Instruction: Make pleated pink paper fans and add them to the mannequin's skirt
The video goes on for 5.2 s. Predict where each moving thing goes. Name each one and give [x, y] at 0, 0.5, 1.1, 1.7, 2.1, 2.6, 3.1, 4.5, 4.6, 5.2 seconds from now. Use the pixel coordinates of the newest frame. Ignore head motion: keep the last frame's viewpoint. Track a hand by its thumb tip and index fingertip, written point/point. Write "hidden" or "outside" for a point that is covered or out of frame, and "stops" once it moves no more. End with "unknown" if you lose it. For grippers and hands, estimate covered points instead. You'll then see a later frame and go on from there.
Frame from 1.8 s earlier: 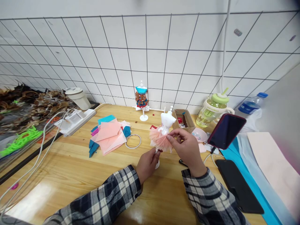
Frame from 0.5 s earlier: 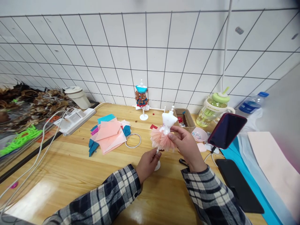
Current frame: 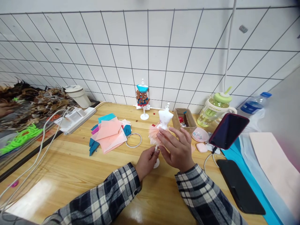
white mannequin with pink pleated skirt: [161, 132] [160, 132] [159, 132] [154, 131] [154, 131] [157, 132] hidden [157, 126] stops
pink paper strip: [193, 148] [193, 148] [193, 148] [193, 148] [193, 148] [193, 148] [187, 154] [147, 161] [147, 161] [149, 164]
left hand: [160, 151]/[160, 155] [158, 149]/[161, 149] [158, 149]/[160, 147] [156, 148]/[159, 146] [156, 148]/[156, 156] [157, 150]/[158, 158] unknown
right hand: [161, 147]/[157, 136] [166, 146]/[169, 129] [160, 148]/[159, 134] [157, 152]/[160, 133] [161, 152]/[165, 134] [175, 144]/[169, 134] [180, 151]/[178, 146] [150, 174]/[149, 161] [151, 177]/[149, 168] [153, 181]/[152, 181]

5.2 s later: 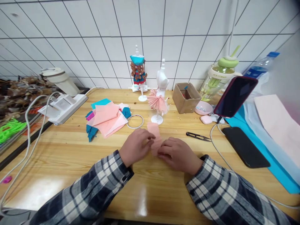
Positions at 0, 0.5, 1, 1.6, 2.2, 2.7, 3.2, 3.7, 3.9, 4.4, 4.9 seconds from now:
left hand: [152, 141]/[155, 140] [158, 154]/[161, 155] [157, 154]/[160, 153] [157, 152]/[158, 152] stops

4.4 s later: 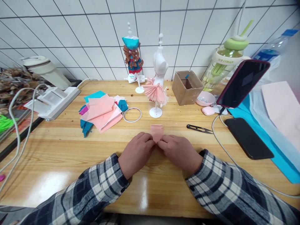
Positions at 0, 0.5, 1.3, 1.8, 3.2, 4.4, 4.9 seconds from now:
pink paper strip: [157, 134] [158, 134] [158, 135] [155, 136] [156, 139] [156, 142] [156, 143]
right hand: [163, 147]/[160, 147] [163, 146]/[160, 146] [162, 145]/[155, 141] [163, 145]/[158, 145] [162, 145]/[158, 145] [161, 144]/[159, 147] [161, 144]/[160, 147]

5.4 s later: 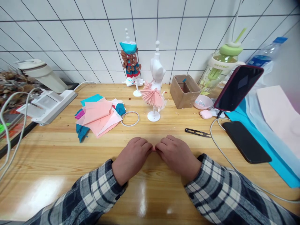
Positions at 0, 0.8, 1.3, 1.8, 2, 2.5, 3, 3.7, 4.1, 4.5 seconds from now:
pink paper strip: [154, 149] [154, 148] [155, 142] [153, 147] [151, 157] [149, 170] [151, 141] [154, 147] [154, 146] [155, 149]
left hand: [152, 149]/[151, 152] [151, 151]/[152, 152] [156, 144]/[155, 137] [153, 141]/[154, 140] [157, 148]/[154, 134] [158, 161]/[159, 141] [155, 146]/[154, 138] [154, 148]/[155, 145] [152, 147]/[155, 147] [157, 151]/[158, 150]
right hand: [159, 149]/[160, 152] [157, 151]/[157, 151] [158, 142]/[156, 142] [156, 143]/[155, 140] [157, 147]/[155, 141] [154, 162]/[154, 159] [160, 142]/[162, 142] [158, 147]/[159, 147] [156, 150]/[154, 143] [158, 148]/[156, 148]

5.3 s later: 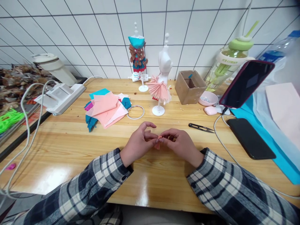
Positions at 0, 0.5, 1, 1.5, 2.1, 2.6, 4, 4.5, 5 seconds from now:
pink paper strip: [158, 143] [160, 144] [160, 143] [159, 140] [159, 141] [159, 149] [157, 139] [153, 129] [150, 129]
left hand: [162, 139]/[155, 129] [162, 137]/[159, 127] [161, 137]/[159, 126] [159, 135]/[162, 134] [159, 137]/[162, 141] [161, 140]/[163, 149] [154, 129]/[153, 131] [149, 114]/[150, 113] [146, 111]/[146, 109]
right hand: [160, 139]/[159, 137] [159, 140]/[158, 137] [160, 137]/[159, 136] [160, 136]/[160, 136] [160, 137]/[160, 136] [159, 139]/[159, 137] [162, 139]/[163, 132] [161, 145]/[154, 137] [159, 156]/[151, 156]

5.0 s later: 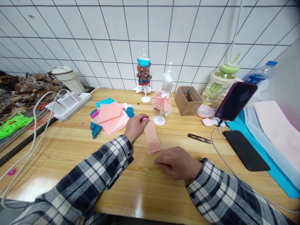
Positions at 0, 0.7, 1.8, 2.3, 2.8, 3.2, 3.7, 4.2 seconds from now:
right hand: [161, 164]/[153, 165] [161, 160]/[155, 159] [163, 153]/[162, 153] stops

